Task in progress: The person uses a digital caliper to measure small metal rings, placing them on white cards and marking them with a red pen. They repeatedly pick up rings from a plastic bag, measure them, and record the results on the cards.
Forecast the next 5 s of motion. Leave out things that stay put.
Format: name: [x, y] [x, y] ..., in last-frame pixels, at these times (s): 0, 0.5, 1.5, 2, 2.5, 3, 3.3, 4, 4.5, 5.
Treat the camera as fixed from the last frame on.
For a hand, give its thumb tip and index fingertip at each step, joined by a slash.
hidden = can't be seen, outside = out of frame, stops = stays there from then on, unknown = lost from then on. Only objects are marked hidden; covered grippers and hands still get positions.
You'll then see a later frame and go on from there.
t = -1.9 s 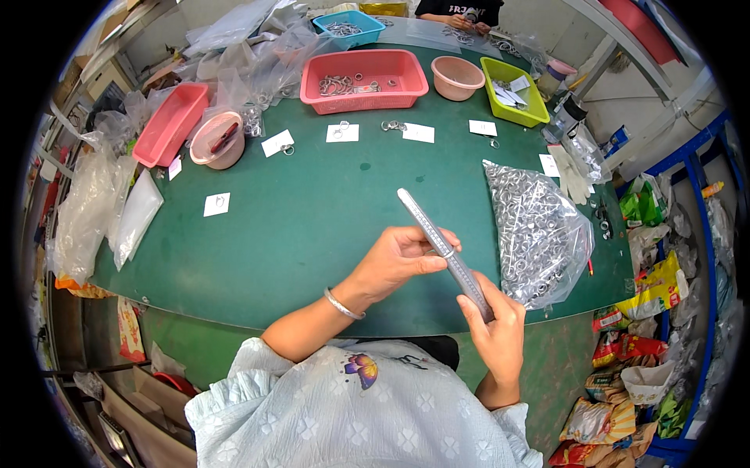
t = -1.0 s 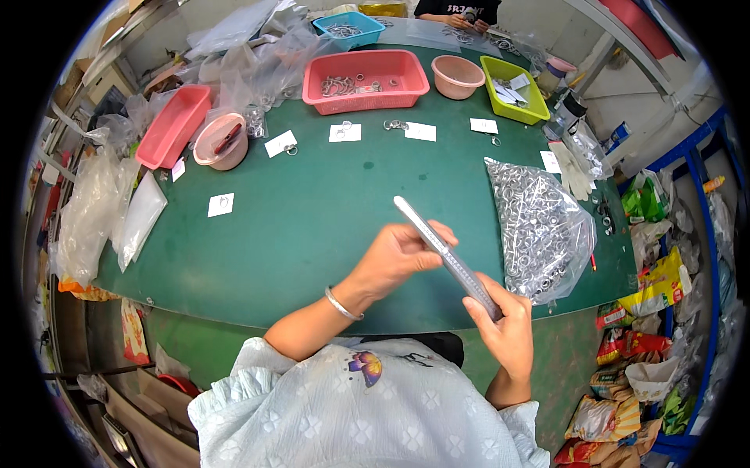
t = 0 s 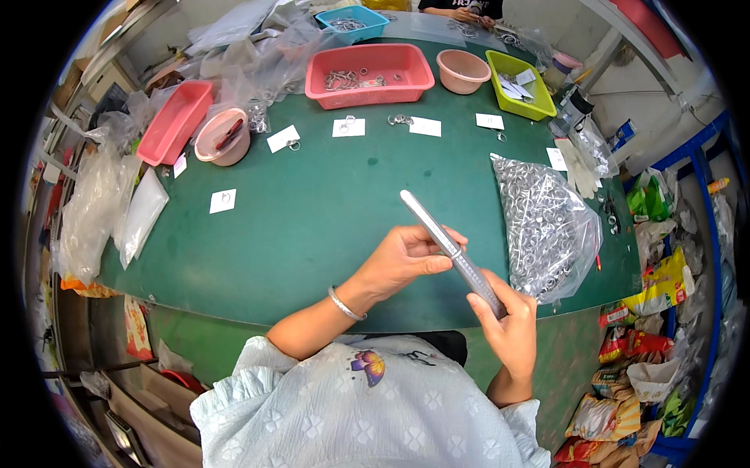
tapered metal ring sizing stick: [455, 252] [451, 254] [450, 258] [452, 257] [463, 239] [504, 189] [516, 172] [516, 163] [508, 150] [505, 152]
small silver ring: [456, 253] [452, 255] [452, 260] [453, 258] [465, 241] [502, 190] [513, 170] [514, 160] [505, 147] [504, 148]
left hand: [449, 265]/[461, 241] [449, 269]/[459, 249] [451, 279]/[459, 254] [450, 275]/[459, 252] [456, 249]/[467, 231] [495, 201]/[501, 177] [508, 184]/[512, 160] [511, 174]/[514, 149] [499, 155]/[502, 135] [499, 157]/[504, 137]
right hand: [470, 296]/[480, 272] [468, 296]/[478, 272] [467, 300]/[477, 275] [468, 298]/[477, 274] [482, 283]/[491, 260] [537, 232]/[544, 207] [554, 212]/[559, 188] [553, 201]/[556, 177] [542, 187]/[546, 168] [539, 189]/[543, 169]

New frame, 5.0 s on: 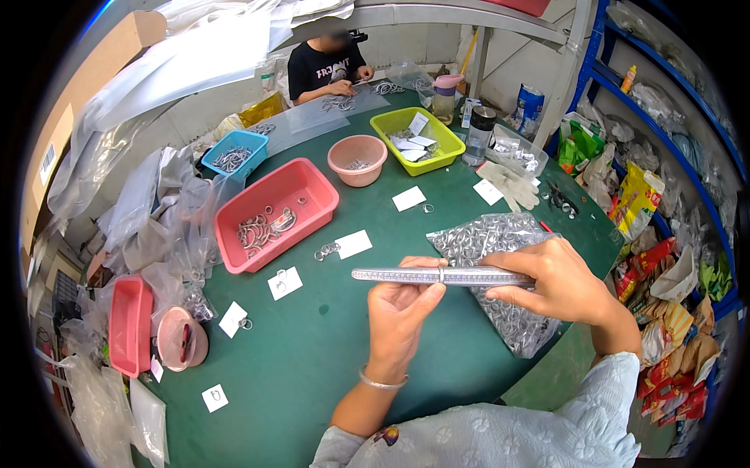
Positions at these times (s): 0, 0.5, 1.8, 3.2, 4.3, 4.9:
tapered metal ring sizing stick: [444, 276] [441, 279] [432, 268] [404, 132] [382, 119] [356, 106]
left hand: [442, 287]/[436, 262] [440, 293]/[438, 264] [430, 281]/[431, 256] [415, 283]/[401, 269] [420, 288]/[412, 271] [423, 287]/[420, 273]
right hand: [495, 296]/[490, 268] [492, 301]/[488, 273] [478, 296]/[479, 270] [408, 143]/[415, 148] [372, 121]/[373, 123] [349, 108]/[360, 113]

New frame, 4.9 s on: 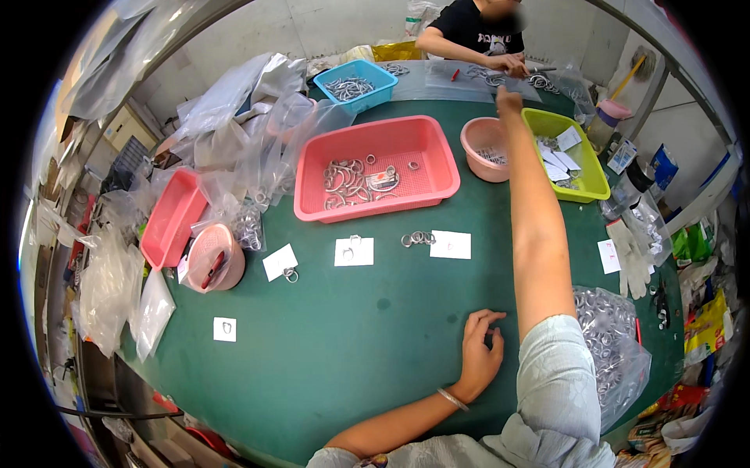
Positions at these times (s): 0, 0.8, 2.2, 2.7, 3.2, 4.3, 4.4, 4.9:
left hand: [497, 330]/[502, 314] [534, 330]/[546, 318] unknown
right hand: [495, 86]/[504, 96] outside/[347, 448] outside/[308, 467] outside/[309, 464] outside/[309, 462] [462, 298]/[458, 271] [453, 301]/[453, 270] [484, 257]/[495, 227]

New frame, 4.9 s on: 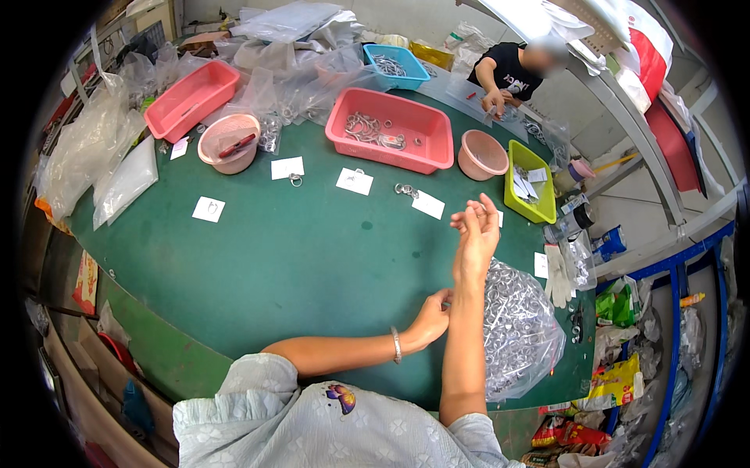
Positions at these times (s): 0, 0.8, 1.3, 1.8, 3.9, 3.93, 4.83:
tapered metal ring sizing stick: hidden [508, 145] [524, 140] [438, 243] [423, 342] [423, 342] [417, 336]
small silver ring: hidden hidden [522, 150] [452, 262] [426, 353] [426, 354] [419, 342]
left hand: [462, 307]/[462, 298] [428, 270]/[434, 257] [439, 256]/[442, 241] [451, 279]/[451, 246] [417, 372]/[436, 340] [416, 373]/[435, 341] [414, 356]/[424, 329]
right hand: [469, 208]/[480, 195] [501, 143]/[506, 130] [511, 142]/[522, 149] [449, 276]/[468, 274] [452, 396]/[462, 367] [452, 396]/[462, 368] [440, 391]/[448, 360]

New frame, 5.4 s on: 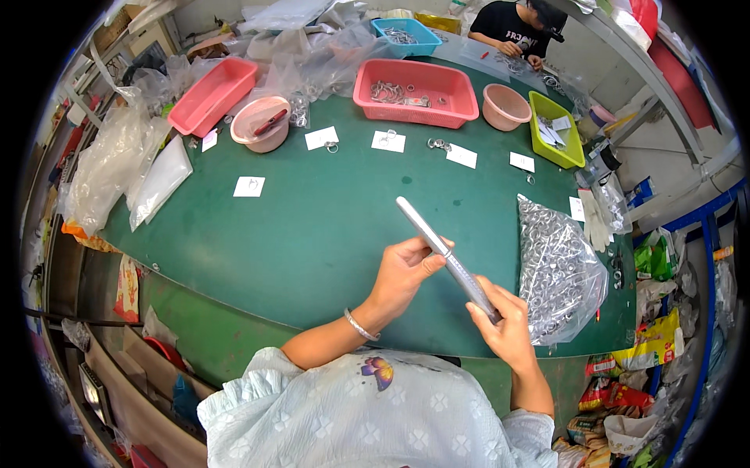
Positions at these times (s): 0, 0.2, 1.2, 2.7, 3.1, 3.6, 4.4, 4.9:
tapered metal ring sizing stick: [449, 257] [442, 266] [440, 273] [439, 283] stops
small silver ring: [448, 255] [439, 264] [441, 272] [444, 282] [445, 283] [441, 284] stops
left hand: [443, 260]/[450, 247] [441, 270]/[449, 256] [437, 285]/[450, 269] [445, 303]/[453, 279] [443, 304]/[453, 279] [438, 304]/[449, 279] stops
right hand: [469, 306]/[474, 276] [468, 313]/[469, 282] [472, 321]/[475, 286] [474, 331]/[477, 297] [473, 332]/[476, 295] stops

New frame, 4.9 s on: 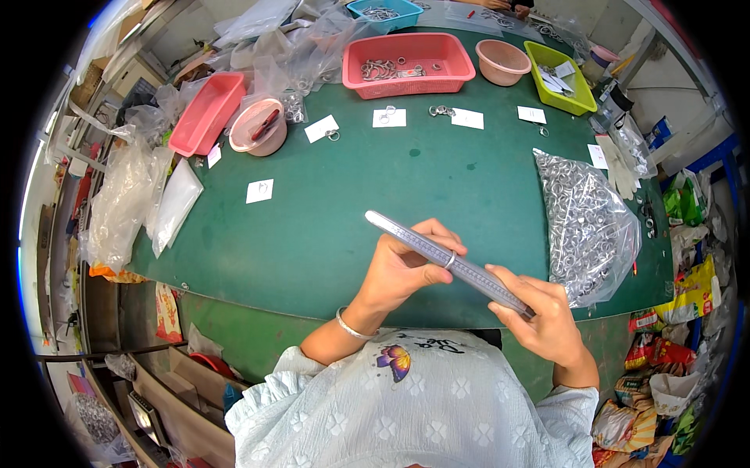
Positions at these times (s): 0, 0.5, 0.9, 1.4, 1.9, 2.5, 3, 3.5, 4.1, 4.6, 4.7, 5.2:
tapered metal ring sizing stick: [451, 260] [450, 251] [449, 244] [474, 223] [477, 211] [472, 212] [483, 219] stops
small silver ring: [451, 260] [448, 249] [415, 225] [388, 205] [374, 195] [355, 180] stops
blank white paper card: hidden hidden hidden hidden hidden hidden hidden hidden [557, 60] [459, 256] [448, 256] [418, 276]
left hand: [454, 282]/[460, 252] [451, 266]/[457, 242] [415, 225]/[428, 217] [376, 187]/[398, 180] [389, 196]/[389, 178] [354, 192]/[353, 168] [371, 248]/[370, 226] [369, 290]/[348, 275] [367, 298]/[355, 280] [446, 255]/[454, 252] [441, 255]/[446, 252] [413, 282]/[401, 253]
right hand: [494, 306]/[492, 265] [491, 299]/[487, 264] [489, 291]/[489, 257] [498, 260]/[501, 240] [499, 241]/[502, 225] [490, 243]/[496, 223] [646, 208]/[645, 205] [563, 97]/[566, 95] [569, 69]/[569, 71] [497, 263]/[486, 249] [515, 262]/[507, 246] [640, 252]/[641, 251]

